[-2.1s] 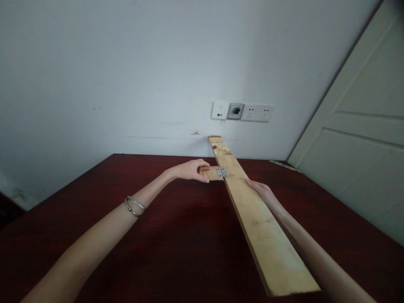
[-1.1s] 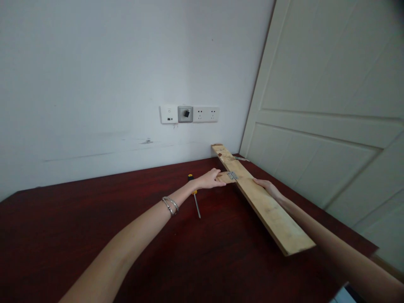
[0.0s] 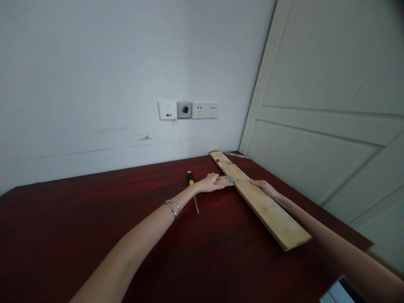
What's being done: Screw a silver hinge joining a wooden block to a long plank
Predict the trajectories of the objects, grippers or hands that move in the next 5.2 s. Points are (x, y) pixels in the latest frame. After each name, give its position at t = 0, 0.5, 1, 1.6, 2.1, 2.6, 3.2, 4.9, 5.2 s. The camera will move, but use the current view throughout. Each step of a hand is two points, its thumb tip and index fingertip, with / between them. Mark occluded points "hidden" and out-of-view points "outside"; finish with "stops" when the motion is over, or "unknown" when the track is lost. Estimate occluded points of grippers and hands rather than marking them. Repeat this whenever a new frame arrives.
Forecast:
yellow and black screwdriver: (192, 185) (192, 185) (192, 185) (192, 185) (192, 185) (192, 185) (194, 188) hidden (210, 166)
left hand: (225, 188)/(220, 178) (224, 188)/(221, 178) (226, 187)/(221, 177) (226, 188)/(221, 177) (226, 192)/(221, 178) (179, 165)/(181, 161) (152, 183)/(151, 179) (151, 184)/(151, 179) (155, 187)/(153, 181)
right hand: (250, 178)/(248, 178) (247, 181)/(245, 185) (244, 187)/(251, 189) (241, 192)/(252, 187) (241, 192)/(251, 187) (207, 173)/(214, 174) (190, 183)/(195, 177) (202, 162)/(207, 164) (185, 180)/(189, 175)

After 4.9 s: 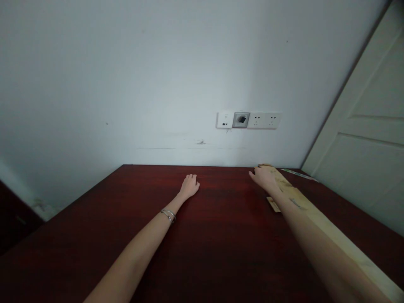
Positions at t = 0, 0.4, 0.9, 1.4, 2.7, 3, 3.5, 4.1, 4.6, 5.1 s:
long wooden plank with hinged block: (314, 215) (314, 215) (314, 215) (314, 215) (314, 215) (327, 229) (323, 225) (317, 217) (250, 212) (228, 219)
left hand: (197, 182)/(197, 177) (201, 185)/(199, 180) (201, 188)/(199, 182) (196, 186)/(198, 182) (229, 184)/(229, 178) (274, 207)/(269, 193) (280, 212)/(275, 199) (273, 208)/(270, 190) (219, 207)/(224, 188) (203, 214)/(209, 196)
right hand: (251, 172)/(255, 174) (230, 186)/(233, 182) (229, 189)/(231, 186) (229, 190)/(230, 187) (319, 227)/(331, 210) (331, 257)/(351, 241) (328, 261)/(347, 241) (328, 262)/(353, 246) (257, 255)/(271, 235) (234, 260)/(249, 240)

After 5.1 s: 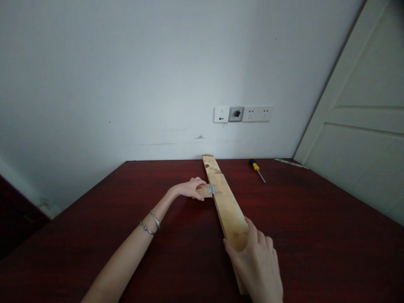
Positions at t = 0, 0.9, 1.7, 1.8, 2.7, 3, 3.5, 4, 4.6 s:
left hand: (203, 202)/(208, 187) (201, 202)/(206, 187) (199, 206)/(204, 186) (198, 206)/(203, 187) (201, 210)/(205, 191) (200, 211)/(205, 191) (201, 205)/(204, 188) (206, 208)/(209, 191) (206, 208)/(209, 192)
right hand: (232, 238)/(245, 221) (227, 237)/(239, 223) (224, 189)/(219, 187) (222, 189)/(217, 187) (214, 194)/(211, 192) (214, 194)/(211, 192) (213, 194)/(211, 192) (214, 192)/(212, 193) (240, 170)/(239, 168)

